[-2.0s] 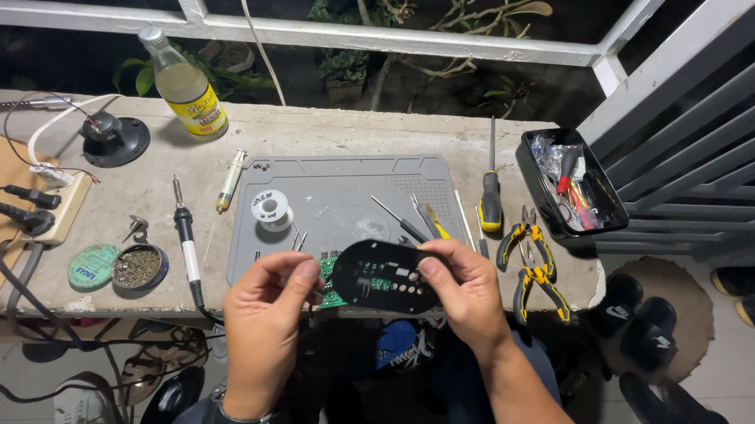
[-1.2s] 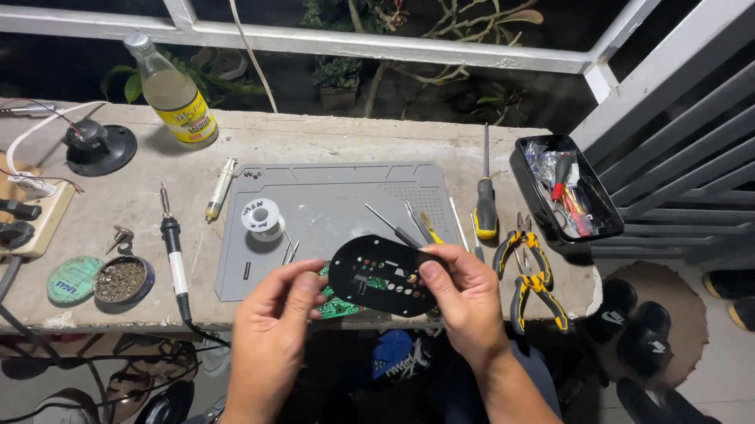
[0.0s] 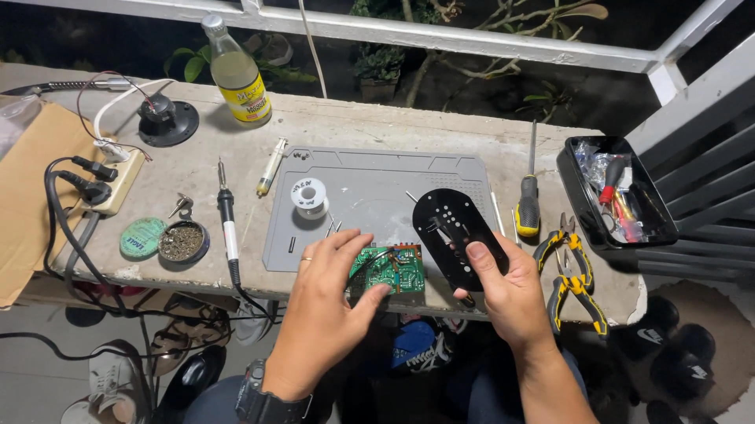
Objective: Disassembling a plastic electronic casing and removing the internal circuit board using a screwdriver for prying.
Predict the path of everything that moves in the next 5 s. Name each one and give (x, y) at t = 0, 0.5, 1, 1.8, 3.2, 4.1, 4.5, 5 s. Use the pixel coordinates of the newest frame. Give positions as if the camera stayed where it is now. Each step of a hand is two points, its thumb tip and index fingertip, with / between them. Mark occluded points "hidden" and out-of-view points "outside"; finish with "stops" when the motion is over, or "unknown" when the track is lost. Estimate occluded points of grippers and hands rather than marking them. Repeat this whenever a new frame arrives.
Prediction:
black oval plastic faceplate: (459, 239) (458, 236) (478, 229) (473, 227) (489, 245) (488, 249) (463, 262) (441, 267)
green circuit board: (388, 270) (392, 270) (384, 258) (374, 259) (408, 281) (403, 287) (411, 291) (407, 295)
left hand: (383, 286)/(370, 237) (385, 302)/(373, 237) (393, 290)/(365, 236) (405, 291)/(371, 231) (389, 280)/(374, 225) (384, 280)/(389, 232) (402, 278)/(409, 248) (401, 278)/(402, 246)
right hand: (471, 244)/(455, 242) (466, 247)/(456, 255) (499, 240)/(479, 232) (477, 258)/(478, 225) (518, 232)/(492, 203) (523, 231)/(467, 225) (481, 248)/(450, 220) (455, 267)/(436, 233)

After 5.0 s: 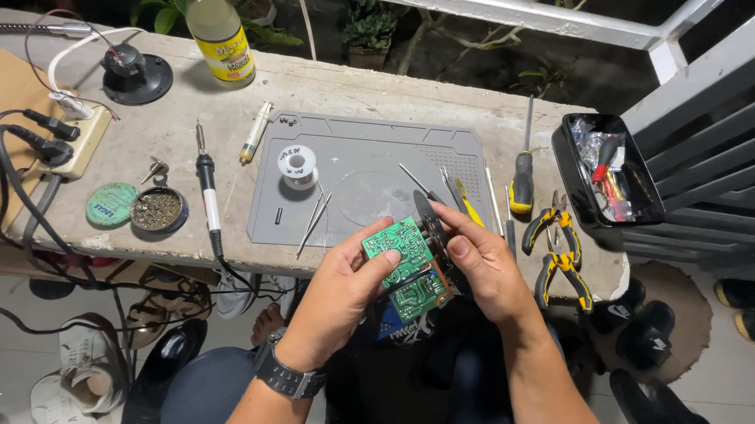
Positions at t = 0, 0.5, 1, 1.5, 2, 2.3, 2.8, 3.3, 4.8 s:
black oval plastic faceplate: (436, 241) (429, 245) (430, 244) (431, 242) (427, 246) (429, 246) (439, 247) (433, 252) (426, 253)
green circuit board: (406, 267) (403, 266) (401, 266) (400, 265) (398, 265) (395, 266) (401, 265) (398, 264) (390, 256)
left hand: (396, 251)/(396, 219) (394, 252)/(392, 217) (394, 250)/(387, 215) (391, 251)/(384, 213) (391, 252)/(384, 207) (391, 254)/(385, 204) (396, 260)/(392, 200) (391, 251)/(384, 199) (391, 250)/(385, 202)
right hand: (451, 241)/(431, 207) (443, 249)/(424, 208) (441, 256)/(425, 208) (445, 248)/(429, 214) (443, 262)/(424, 216) (441, 273)/(425, 207) (447, 283)/(438, 205) (435, 285)/(431, 200) (424, 287)/(430, 199)

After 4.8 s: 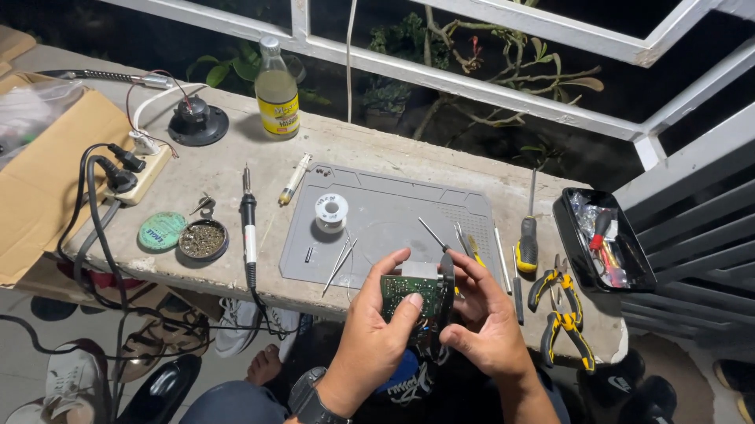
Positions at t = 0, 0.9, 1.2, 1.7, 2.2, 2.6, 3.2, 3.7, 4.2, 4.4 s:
black oval plastic faceplate: (446, 303) (423, 300) (409, 303) (387, 290) (386, 297) (384, 300) (391, 297) (405, 265) (403, 271) (398, 283)
green circuit board: (413, 303) (381, 296) (369, 305) hidden hidden hidden hidden (380, 277) (379, 279) (364, 291)
left hand: (415, 297)/(410, 253) (393, 287)/(395, 257) (357, 270)/(387, 255) (336, 258)/(373, 244) (341, 261)/(371, 257) (339, 260)/(373, 252) (354, 269)/(372, 247) (382, 281)/(361, 238) (383, 283)/(363, 239) (356, 266)/(373, 240)
right hand: (445, 334)/(449, 254) (402, 327)/(427, 267) (422, 325)/(424, 267) (433, 303)/(426, 267) (415, 323)/(413, 275) (411, 325)/(410, 280) (424, 316)/(418, 267) (446, 307)/(418, 280) (439, 314)/(417, 284) (414, 341)/(414, 297)

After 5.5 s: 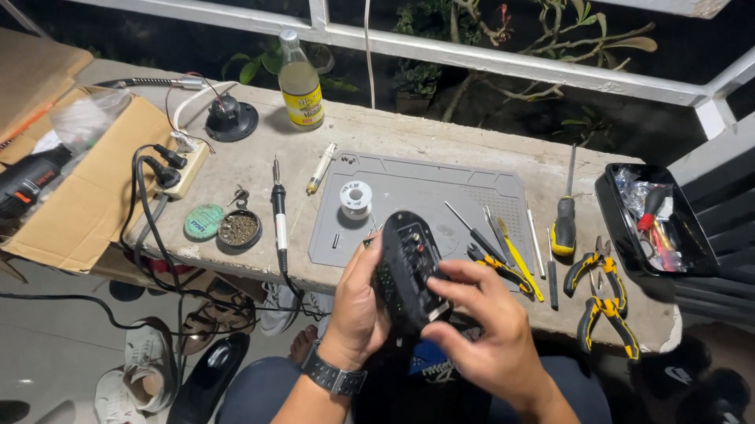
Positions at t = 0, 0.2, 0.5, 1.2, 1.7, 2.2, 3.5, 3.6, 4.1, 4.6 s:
black oval plastic faceplate: (414, 270) (428, 254) (427, 256) (430, 260) (431, 263) (431, 264) (432, 253) (431, 251) (423, 251) (431, 252)
green circuit board: (386, 285) (403, 263) (403, 267) (405, 269) (405, 270) (407, 269) (404, 262) (403, 262) (397, 260) (403, 263)
left hand: (379, 235)/(402, 237) (408, 269)/(398, 221) (409, 272)/(392, 227) (411, 266)/(402, 233) (410, 270)/(409, 245) (409, 273)/(411, 230) (414, 267)/(386, 228) (416, 267)/(385, 229) (408, 265)/(382, 228) (411, 268)/(391, 228)
right hand: (425, 330)/(432, 284) (456, 297)/(442, 270) (459, 294)/(435, 272) (456, 303)/(444, 269) (458, 306)/(443, 270) (451, 315)/(440, 279) (459, 295)/(450, 266) (459, 294)/(450, 266) (447, 301)/(440, 265) (448, 293)/(447, 265)

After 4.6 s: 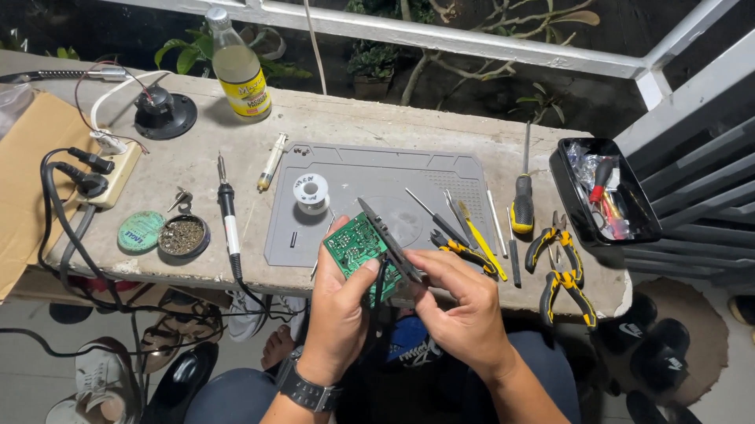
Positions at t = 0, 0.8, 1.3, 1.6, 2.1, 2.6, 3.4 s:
left hand: (372, 261)/(349, 221) (373, 261)/(352, 221) (372, 261)/(347, 221) (370, 263)/(345, 223) (371, 257)/(336, 215) (374, 263)/(339, 215) (339, 254)/(345, 213)
right hand: (410, 284)/(407, 256) (411, 283)/(410, 258) (408, 289)/(403, 262) (403, 292)/(399, 266) (405, 290)/(410, 255) (404, 290)/(400, 264) (387, 312)/(401, 254)

